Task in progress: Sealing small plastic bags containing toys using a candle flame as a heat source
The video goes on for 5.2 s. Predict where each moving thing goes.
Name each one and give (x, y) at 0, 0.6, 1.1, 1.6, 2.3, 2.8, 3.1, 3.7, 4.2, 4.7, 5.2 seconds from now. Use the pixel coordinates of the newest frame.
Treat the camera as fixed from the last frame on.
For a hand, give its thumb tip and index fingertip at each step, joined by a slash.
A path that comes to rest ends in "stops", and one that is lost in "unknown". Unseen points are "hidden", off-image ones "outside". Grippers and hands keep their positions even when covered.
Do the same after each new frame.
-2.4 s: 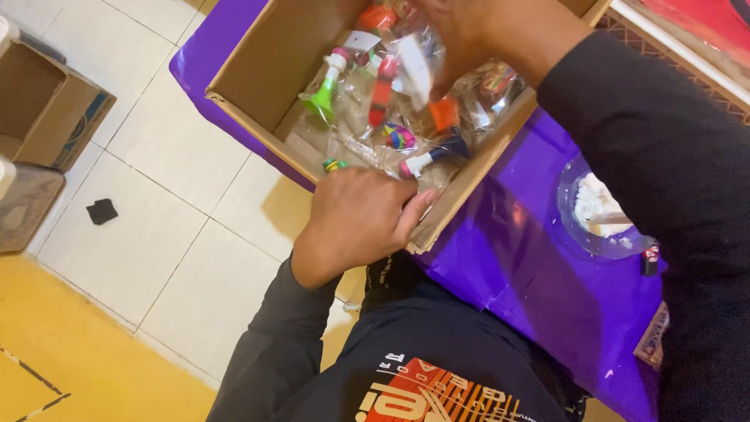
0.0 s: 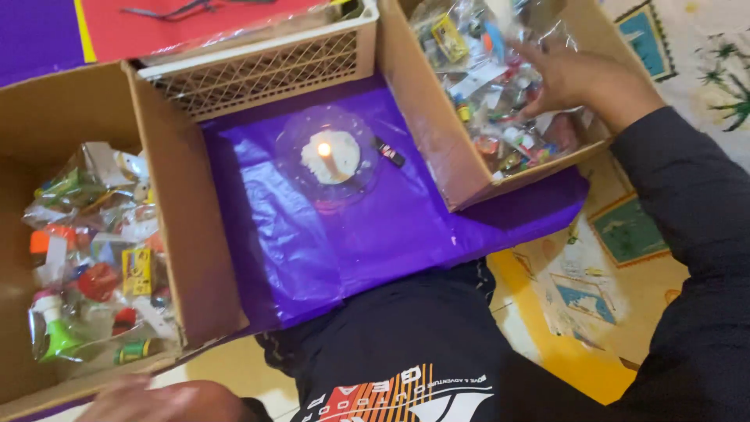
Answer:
clear plastic bag with yellow toy box and white header: (449, 40) (449, 40) (449, 40) (449, 40) outside (401, 270) (366, 281) (371, 275) (369, 276) stops
left hand: (169, 404)/(194, 383) (493, 224)/(493, 161) (495, 198)/(504, 157) (501, 195)/(512, 142) (497, 209)/(511, 145) (350, 237)/(333, 197) (340, 238)/(334, 231) (352, 242)/(338, 225) (345, 241)/(336, 227) (339, 239)/(333, 221) (336, 240)/(343, 237)
right hand: (523, 119)/(522, 52) (518, 25)/outside (509, 47)/(502, 52) (459, 9)/(471, 4) outside (395, 234)/(375, 205) (363, 260)/(356, 232) (367, 239)/(352, 235) (366, 224)/(364, 219) (367, 223)/(369, 220) (363, 229)/(347, 232)

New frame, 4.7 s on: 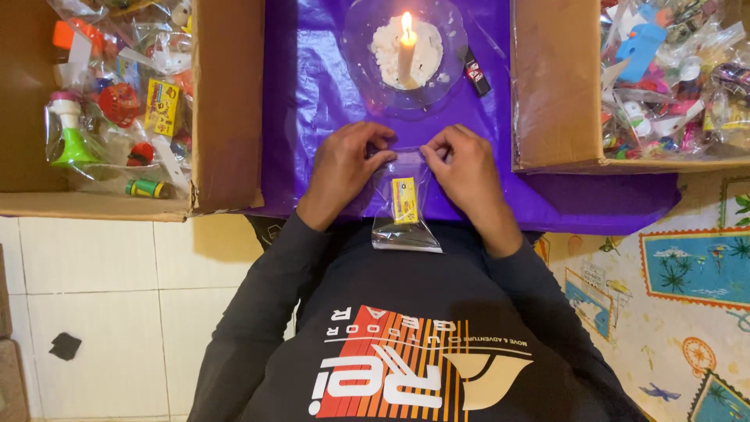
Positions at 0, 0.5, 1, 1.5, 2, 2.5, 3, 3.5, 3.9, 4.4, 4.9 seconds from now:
left hand: (392, 156)/(393, 134) (388, 156)/(397, 156) (381, 164)/(393, 154) (378, 162)/(387, 153) (378, 164)/(385, 152) (369, 169)/(387, 151) (364, 169)/(382, 153) (371, 168)/(377, 155) (385, 149)/(382, 142) (387, 148)/(389, 141) (386, 146)/(386, 149)
right hand: (426, 150)/(430, 148) (422, 155)/(404, 152) (426, 157)/(406, 147) (443, 153)/(420, 147) (437, 153)/(418, 141) (429, 156)/(412, 152) (448, 154)/(426, 148) (431, 158)/(427, 150) (421, 151)/(421, 138) (424, 152)/(427, 144) (424, 151)/(422, 149)

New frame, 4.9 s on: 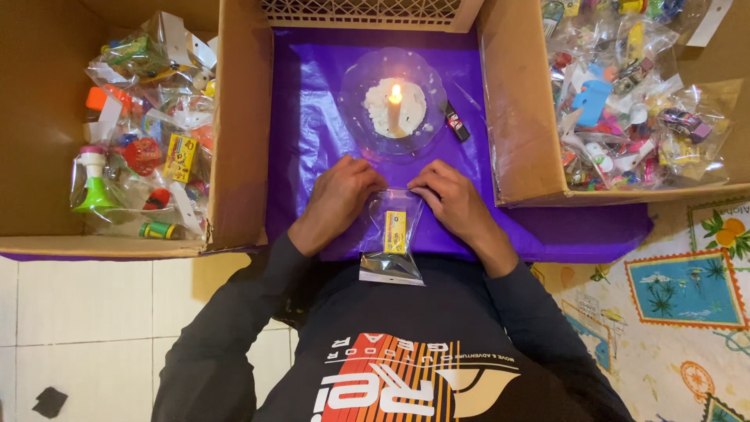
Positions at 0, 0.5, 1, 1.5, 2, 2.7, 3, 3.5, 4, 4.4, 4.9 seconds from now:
left hand: (378, 186)/(378, 189) (376, 198)/(374, 200) (371, 206)/(384, 195) (370, 211)/(391, 189) (369, 214)/(390, 186) (369, 212)/(400, 193) (370, 211)/(399, 194) (357, 211)/(385, 193) (376, 195)/(385, 189) (383, 191)/(380, 186) (383, 196)/(382, 187)
right hand: (412, 189)/(410, 187) (419, 199)/(410, 198) (422, 202)/(397, 190) (423, 202)/(395, 191) (442, 203)/(408, 190) (451, 200)/(422, 194) (435, 193)/(406, 191) (439, 202)/(417, 194) (411, 193)/(416, 190) stops

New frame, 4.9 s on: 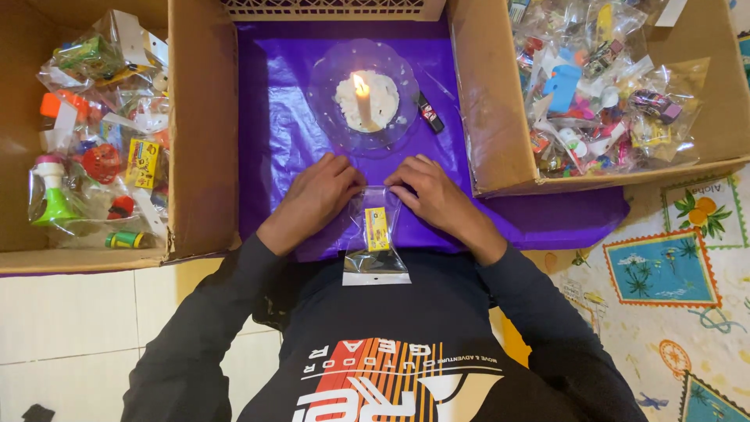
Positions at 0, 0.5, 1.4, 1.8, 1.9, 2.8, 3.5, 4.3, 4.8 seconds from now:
left hand: (358, 193)/(357, 183) (352, 191)/(351, 196) (354, 201)/(363, 194) (345, 203)/(358, 192) (346, 202)/(359, 192) (349, 201)/(361, 191) (348, 204)/(373, 188) (349, 202)/(361, 193) (342, 204)/(354, 192)
right hand: (391, 189)/(388, 184) (400, 193)/(390, 192) (399, 194)/(375, 189) (413, 188)/(385, 188) (416, 188)/(389, 188) (401, 189)/(374, 184) (422, 188)/(392, 185) (405, 190)/(375, 188) (411, 191)/(382, 188)

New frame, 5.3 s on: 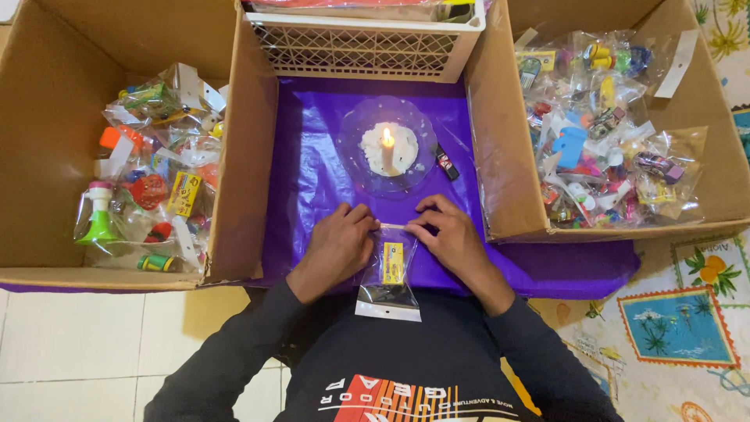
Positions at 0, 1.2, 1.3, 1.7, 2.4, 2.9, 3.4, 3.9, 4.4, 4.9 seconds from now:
clear plastic bag with yellow toy box and white header: (393, 266) (383, 236) (386, 235) (381, 229) (365, 213) (365, 203) (358, 197) (351, 195) (352, 192) (362, 190)
left hand: (368, 239)/(371, 235) (379, 199)/(377, 197) (380, 198)/(378, 197) (370, 188)/(369, 184) (339, 173)/(339, 174) (332, 168)/(333, 174) (323, 162)/(327, 172) (315, 156)/(320, 169) (319, 150)/(324, 162) (329, 147)/(335, 158)
right hand: (410, 227)/(410, 225) (400, 202)/(400, 200) (400, 198)/(400, 199) (401, 189)/(403, 189) (388, 169)/(395, 171) (385, 158)/(397, 166) (378, 156)/(388, 163) (370, 152)/(370, 155) (375, 150)/(376, 151) (388, 147)/(388, 152)

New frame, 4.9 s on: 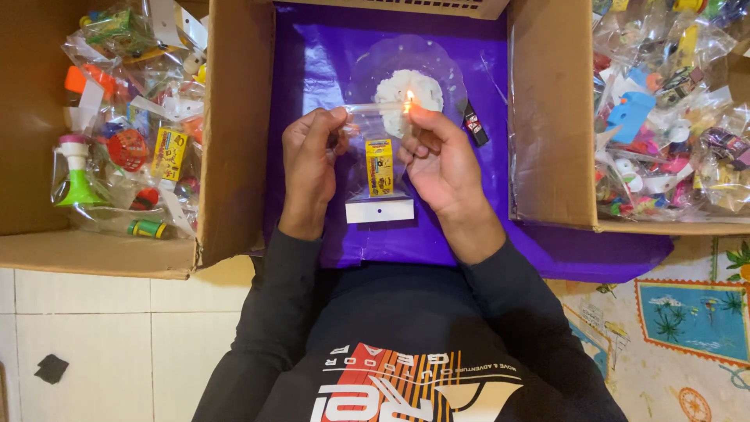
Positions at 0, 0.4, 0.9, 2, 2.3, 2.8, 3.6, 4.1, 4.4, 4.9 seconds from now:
clear plastic bag with yellow toy box and white header: (380, 165) (389, 163) (405, 162) (437, 170) (433, 167) (417, 163) (394, 160) (373, 157) (361, 153) (371, 151)
left hand: (342, 112)/(348, 124) (355, 109)/(360, 121) (378, 107)/(376, 123) (427, 112)/(415, 133) (423, 111)/(411, 131) (402, 107)/(400, 122) (373, 105)/(372, 121) (342, 108)/(344, 123) (326, 110)/(329, 120) (339, 107)/(342, 121)
right hand: (413, 114)/(414, 119) (426, 112)/(429, 121) (442, 112)/(459, 132) (490, 130)/(499, 147) (484, 129)/(490, 143) (466, 123)/(476, 136) (438, 115)/(453, 133) (411, 115)/(424, 131) (394, 118)/(411, 132) (406, 116)/(423, 133)

